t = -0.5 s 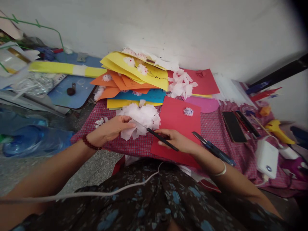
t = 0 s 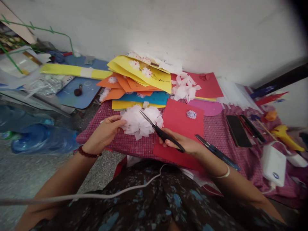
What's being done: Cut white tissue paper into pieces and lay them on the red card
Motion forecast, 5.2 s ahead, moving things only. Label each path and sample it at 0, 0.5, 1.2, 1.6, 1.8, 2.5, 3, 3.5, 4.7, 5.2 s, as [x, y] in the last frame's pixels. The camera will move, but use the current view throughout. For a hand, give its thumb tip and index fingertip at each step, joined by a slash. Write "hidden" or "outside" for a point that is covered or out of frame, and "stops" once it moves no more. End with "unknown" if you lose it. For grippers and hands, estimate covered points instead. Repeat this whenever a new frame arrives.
black-handled scissors: [157, 135] [155, 135] [158, 133] [156, 133] [153, 134] [154, 132] [163, 132] [206, 146] [209, 150] [190, 162]
white tissue paper strip: [127, 122] [134, 125] [137, 124] [127, 120] [131, 123] [129, 119] [140, 112] hidden hidden hidden
white tissue paper strip: hidden hidden hidden hidden hidden hidden hidden hidden [191, 81] [156, 130]
left hand: [128, 122]/[126, 120] [137, 122]/[134, 123] [140, 123]/[137, 122] [129, 118]/[127, 118] [132, 120]/[130, 121] [132, 120]/[130, 118] [142, 114]/[140, 110] [175, 101]/[172, 102] [195, 77]/[192, 72] [156, 135]/[157, 130]

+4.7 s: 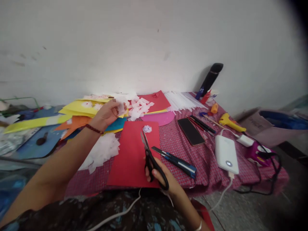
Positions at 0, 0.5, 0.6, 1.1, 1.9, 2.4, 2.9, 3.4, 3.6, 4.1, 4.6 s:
black-handled scissors: [152, 161] [124, 181] [117, 183] [98, 191] [98, 183] [100, 168] [93, 177] [93, 173] [95, 165] [98, 170] [97, 169]
white tissue paper strip: [120, 108] [85, 159] [82, 168] [81, 179] [80, 175] [72, 174] [71, 171] [73, 168] [75, 165] [75, 161] [80, 163]
left hand: [122, 104]/[118, 102] [87, 164]/[86, 159] [81, 180]/[82, 174] [80, 186]/[79, 191] [82, 177]/[86, 175] [71, 175]/[71, 173] [71, 171]/[69, 168] [73, 169]/[72, 167] [74, 166]/[74, 164] [74, 162]/[76, 156] [80, 161]/[81, 155]
right hand: [152, 171]/[145, 163] [131, 198]/[121, 184] [123, 199]/[115, 190] [94, 208]/[97, 195] [92, 198]/[98, 187] [97, 177]/[105, 178] [87, 189]/[99, 186] [89, 181]/[102, 182] [91, 174]/[102, 175] [94, 180]/[104, 179] [94, 177]/[102, 177]

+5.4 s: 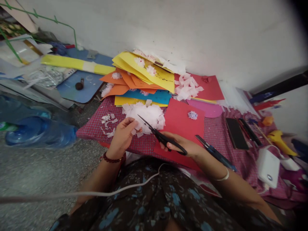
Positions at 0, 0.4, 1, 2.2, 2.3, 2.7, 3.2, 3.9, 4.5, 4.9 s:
black-handled scissors: [160, 137] [159, 134] [160, 139] [162, 131] [163, 131] [165, 141] [162, 140] [164, 139] [163, 136] [173, 127]
left hand: [139, 121]/[135, 122] [140, 123]/[136, 122] [138, 121]/[133, 122] [140, 121]/[140, 113] [138, 120]/[139, 112] [123, 103]/[142, 111] [132, 106]/[148, 111] [149, 123]/[156, 123] [147, 116]/[153, 116] [140, 108]/[142, 105]
right hand: [167, 147]/[161, 145] [164, 144]/[158, 142] [168, 148]/[161, 147] [168, 140]/[161, 141] [171, 141]/[161, 140] [173, 151]/[162, 147] [169, 148]/[160, 146] [166, 149]/[157, 137] [165, 146]/[157, 136] [186, 139]/[169, 132]

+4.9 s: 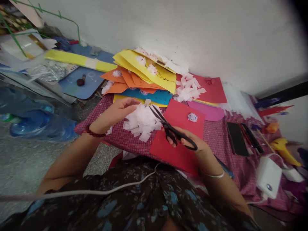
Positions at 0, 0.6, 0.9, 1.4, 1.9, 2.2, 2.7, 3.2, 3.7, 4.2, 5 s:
black-handled scissors: [170, 129] [178, 128] [181, 126] [212, 114] [232, 114] [212, 118] [192, 135] [185, 131] [184, 128] [184, 127] [190, 132]
white tissue paper strip: hidden hidden hidden hidden hidden hidden hidden hidden hidden [212, 65] [154, 127]
left hand: [137, 107]/[140, 104] [135, 131]/[134, 134] [129, 125]/[125, 126] unknown
right hand: [182, 142]/[166, 134] [190, 138]/[173, 133] [193, 136]/[176, 131] [218, 124]/[198, 116] [240, 126]/[214, 116] [215, 127]/[196, 116] [195, 144]/[182, 133] [192, 140]/[175, 131] [188, 137]/[174, 129] [186, 136]/[176, 131] [196, 146]/[180, 131]

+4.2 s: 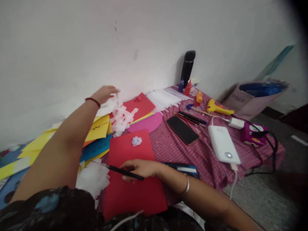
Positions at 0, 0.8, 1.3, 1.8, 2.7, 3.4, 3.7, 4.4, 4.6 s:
black-handled scissors: [119, 170] [112, 181] [103, 220] [88, 222] [86, 215] [81, 224] [85, 216] [89, 216] [92, 214]
white tissue paper strip: [118, 99] [43, 230] [63, 225] [59, 226] outside [60, 230] [58, 228] [59, 220] [64, 218]
left hand: [118, 92]/[118, 93] [49, 219]/[49, 218] [63, 228]/[64, 203] outside/[68, 200] outside/[49, 230] [61, 227]/[65, 222] [56, 229]/[63, 220] [59, 222]/[61, 203] [64, 219]/[65, 197]
right hand: [118, 184]/[117, 178] [112, 201]/[113, 180] outside/[103, 214] outside/[93, 221] outside/[95, 219] outside/[94, 226] outside/[97, 217] outside/[94, 215] outside/[94, 210]

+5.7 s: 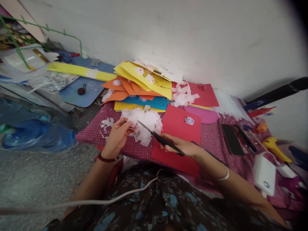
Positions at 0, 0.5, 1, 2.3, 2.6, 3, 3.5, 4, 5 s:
black-handled scissors: [160, 139] [156, 136] [164, 131] [181, 133] [180, 133] [181, 133] [185, 135] [175, 159] [161, 149]
white tissue paper strip: [133, 124] [136, 126] [129, 116] hidden hidden hidden hidden hidden hidden
white tissue paper strip: hidden hidden hidden hidden [191, 81] [198, 76] [177, 104] [139, 141] [136, 140]
left hand: [134, 123]/[130, 123] [138, 124]/[134, 125] [132, 117]/[128, 117] [182, 92]/[183, 91] [191, 84]/[190, 85] [204, 72]/[197, 71] [189, 98]/[183, 97] [146, 135]/[141, 133] [142, 132]/[137, 131]
right hand: [164, 148]/[155, 142] [159, 144]/[154, 141] [176, 137]/[160, 139] [190, 143]/[176, 141] [189, 142]/[175, 141] [191, 143]/[177, 141] [191, 144]/[179, 143] [187, 176]/[167, 157] [163, 161]/[155, 148]

